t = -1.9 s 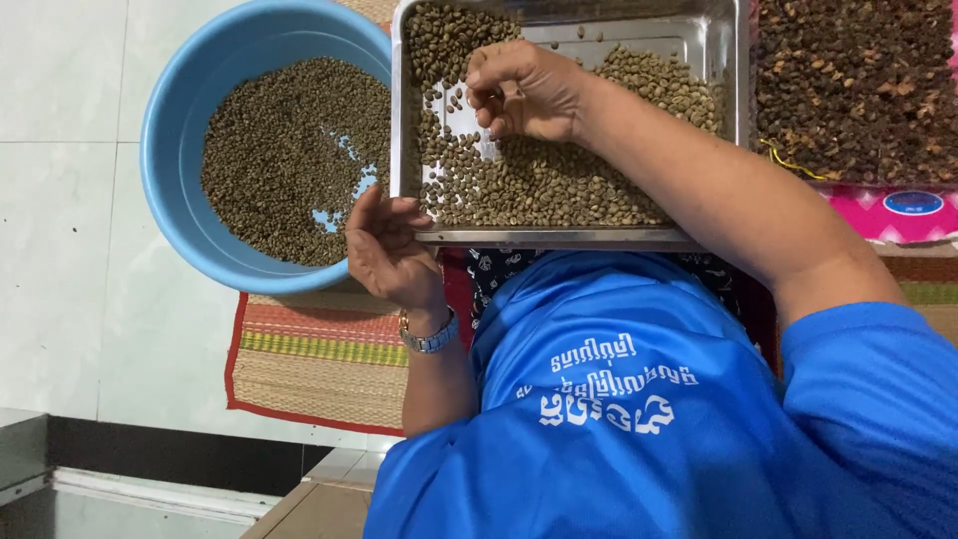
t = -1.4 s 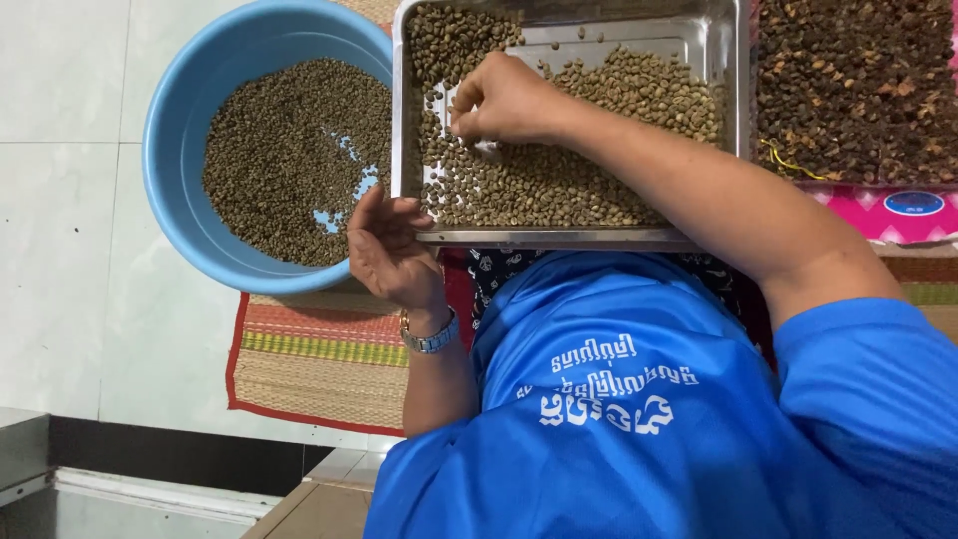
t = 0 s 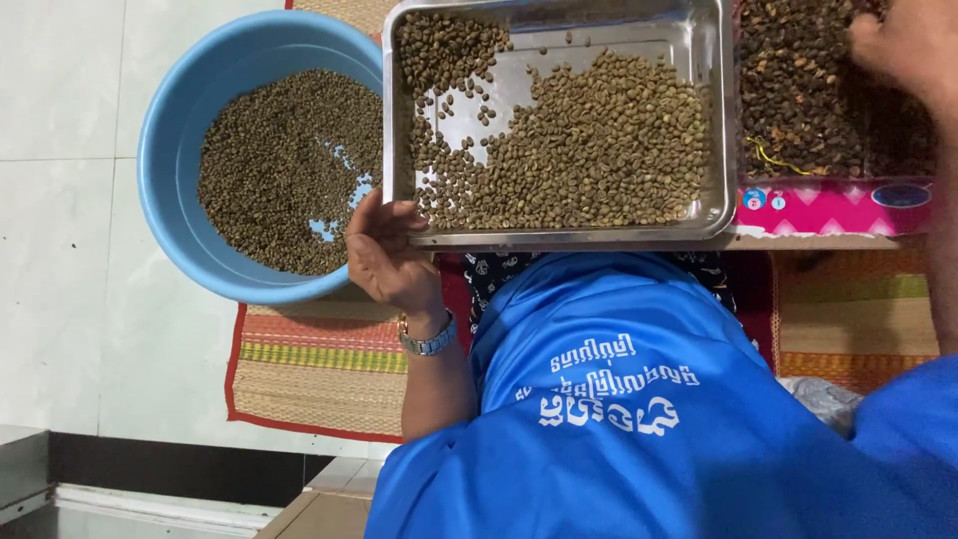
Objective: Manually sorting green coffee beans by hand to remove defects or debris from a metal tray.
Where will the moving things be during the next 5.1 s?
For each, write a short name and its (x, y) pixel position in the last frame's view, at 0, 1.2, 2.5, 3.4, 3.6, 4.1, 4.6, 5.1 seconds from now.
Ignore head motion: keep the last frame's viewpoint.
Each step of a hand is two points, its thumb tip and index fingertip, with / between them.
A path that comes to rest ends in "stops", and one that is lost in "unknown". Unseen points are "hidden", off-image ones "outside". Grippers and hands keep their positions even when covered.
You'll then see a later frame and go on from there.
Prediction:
left hand: (354, 239)/(370, 194) (352, 241)/(368, 197) (399, 200)/(418, 181) (430, 126)/(435, 114) (485, 117)/(453, 97) (539, 190)/(491, 142) (505, 293)/(565, 246) (490, 524)/(571, 435)
right hand: (865, 22)/(887, 18) (463, 117)/(453, 128) (893, 65)/(905, 63) (541, 438)/(528, 441) (577, 434)/(561, 433) (628, 292)/(589, 282) (606, 187)/(585, 159) (562, 212)/(554, 204)

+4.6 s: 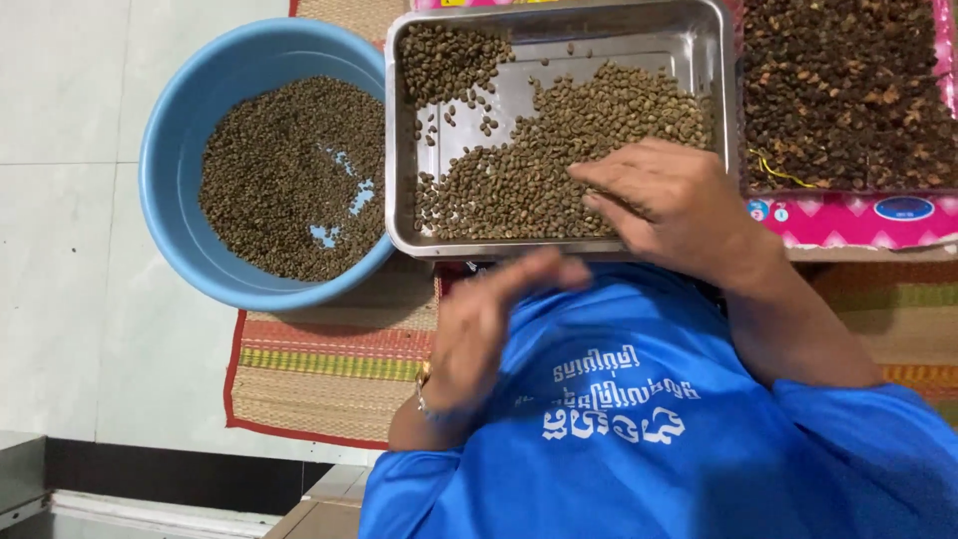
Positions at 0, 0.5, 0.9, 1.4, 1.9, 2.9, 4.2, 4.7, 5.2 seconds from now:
left hand: (497, 301)/(556, 255) (479, 530)/(560, 442) (376, 383)/(377, 340) (322, 228)/(277, 203) (395, 122)/(399, 130) (415, 112)/(403, 105) (471, 75)/(490, 68) (413, 76)/(433, 83) (442, 178)/(470, 159)
right hand: (597, 197)/(576, 170) (555, 222)/(547, 214) (552, 244)/(567, 219) (438, 111)/(423, 109) (457, 121)/(449, 113) (516, 120)/(503, 113) (827, 4)/outside (868, 34)/(885, 42) (592, 60)/(583, 38)

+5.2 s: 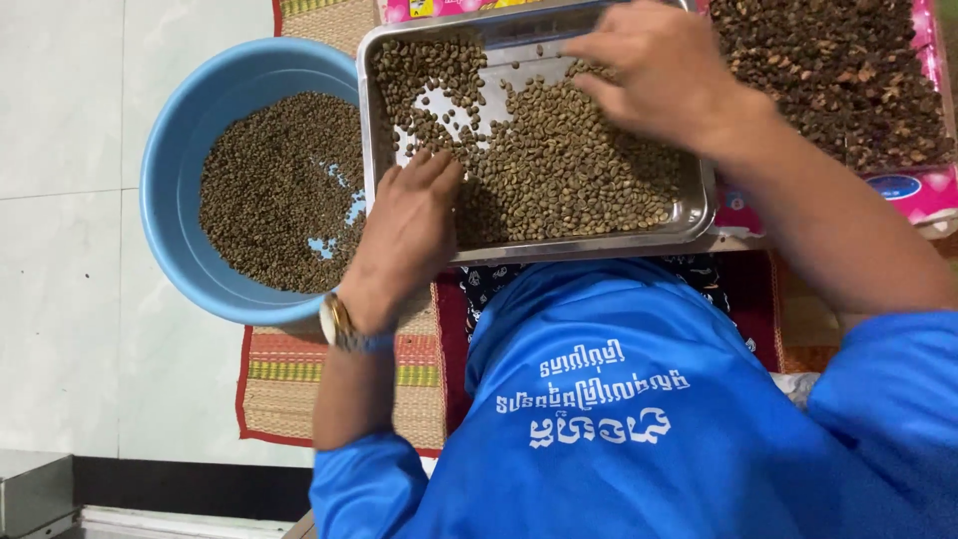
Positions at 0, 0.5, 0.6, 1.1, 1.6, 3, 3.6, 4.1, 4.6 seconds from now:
left hand: (432, 198)/(460, 176) (417, 192)/(414, 177) stops
right hand: (580, 66)/(569, 44) (481, 77)/(473, 72) (487, 79)/(498, 82) (491, 88)/(501, 91) (515, 40)/(513, 40) (503, 44)/(504, 48) (524, 20)/(527, 49) (503, 118)/(492, 126) (504, 124)/(502, 127)

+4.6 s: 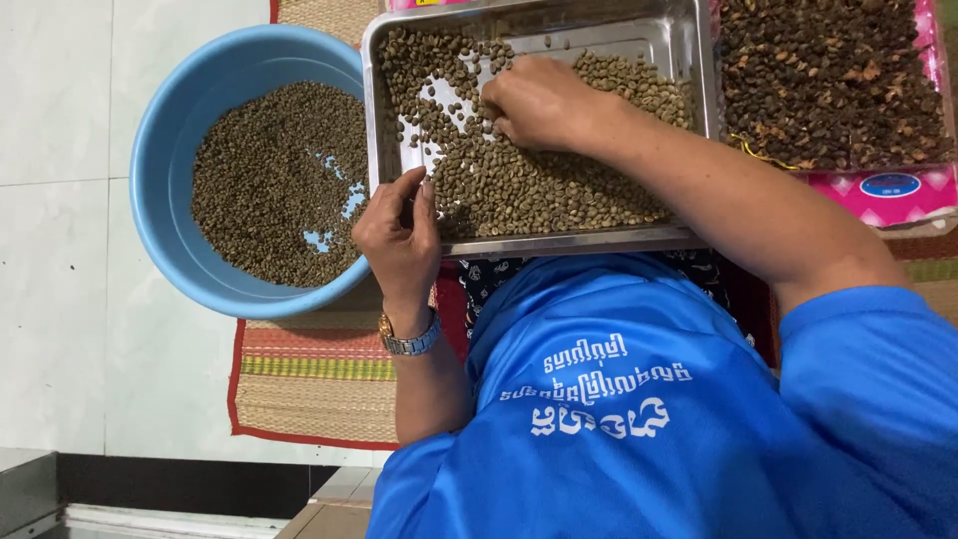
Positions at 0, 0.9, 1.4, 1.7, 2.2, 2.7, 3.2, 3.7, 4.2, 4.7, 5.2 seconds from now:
right hand: (508, 114)/(506, 117) (504, 110)/(512, 117) (480, 67)/(464, 74) (488, 111)/(483, 114) (489, 116)/(486, 110) (492, 109)/(482, 108) (493, 101)/(492, 102) unknown

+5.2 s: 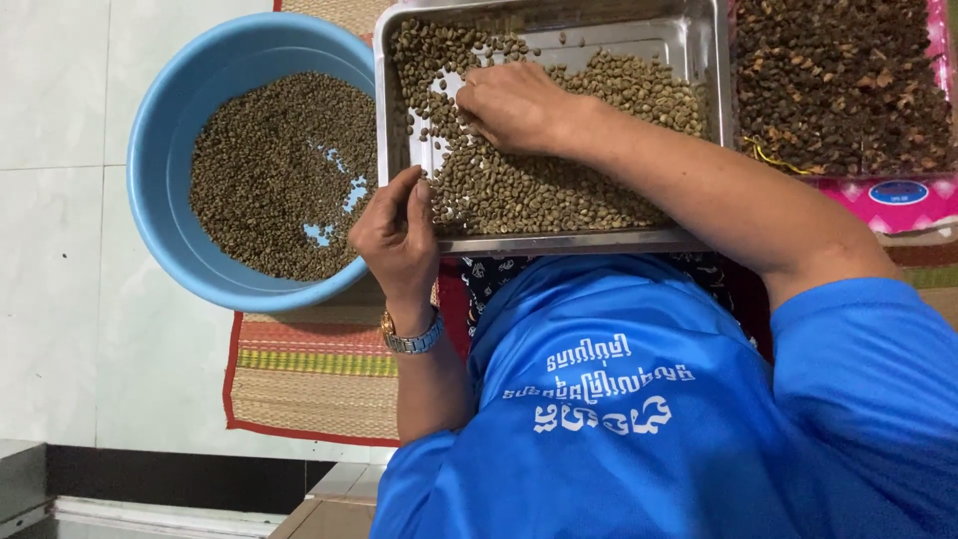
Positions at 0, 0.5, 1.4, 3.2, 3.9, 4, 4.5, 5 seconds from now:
left hand: (425, 182)/(419, 169) (426, 182)/(416, 165) (427, 181)/(417, 163) (418, 182)/(413, 165) (411, 189)/(414, 169) (409, 190)/(413, 169) (399, 193)/(409, 170) (367, 207)/(388, 173)
right hand: (479, 118)/(488, 120) (475, 88)/(479, 86) (485, 121)/(487, 121) unknown

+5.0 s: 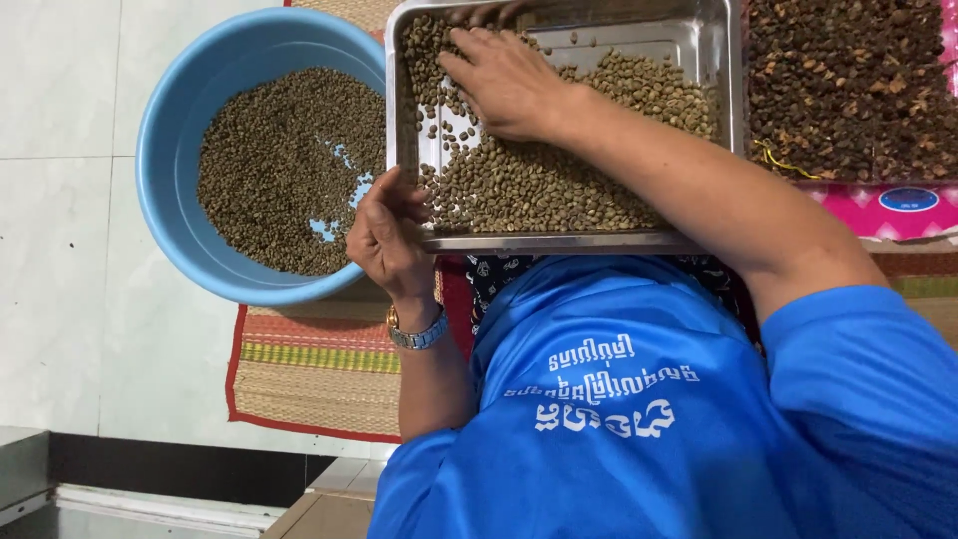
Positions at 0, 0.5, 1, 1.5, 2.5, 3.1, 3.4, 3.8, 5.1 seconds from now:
right hand: (469, 87)/(446, 55) (550, 100)/(501, 89) (532, 193)/(505, 165) (511, 86)/(504, 83) (522, 95)/(522, 98) (522, 111)/(536, 120) (546, 52)/(550, 60) (531, 66)/(531, 66) (914, 9)/(908, 16)

